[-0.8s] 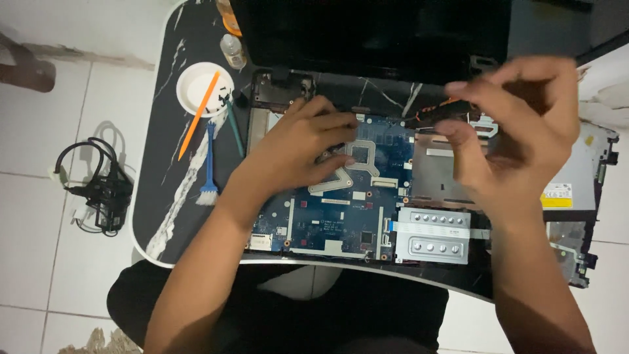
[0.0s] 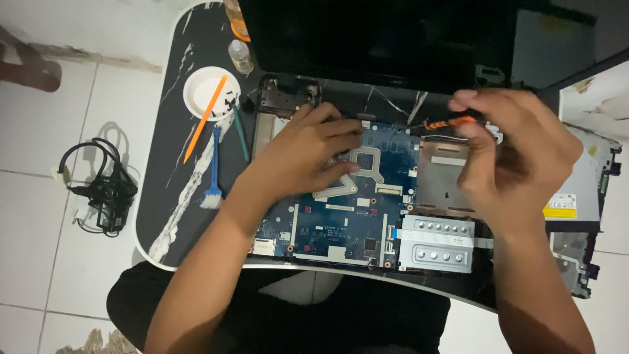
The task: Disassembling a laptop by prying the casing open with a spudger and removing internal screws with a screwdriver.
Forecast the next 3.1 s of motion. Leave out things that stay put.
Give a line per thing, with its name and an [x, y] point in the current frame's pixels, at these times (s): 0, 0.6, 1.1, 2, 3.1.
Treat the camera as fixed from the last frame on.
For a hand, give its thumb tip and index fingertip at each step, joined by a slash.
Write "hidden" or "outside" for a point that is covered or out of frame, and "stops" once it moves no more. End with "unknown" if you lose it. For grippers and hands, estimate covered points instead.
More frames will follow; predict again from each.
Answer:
orange and black screwdriver: [454, 121] [457, 118] [453, 119] [492, 120] [485, 119]
right hand: [468, 116]/[461, 100] [478, 112]/[475, 93] [472, 113]/[470, 93] [513, 96]/[521, 62] [507, 87]/[520, 60]

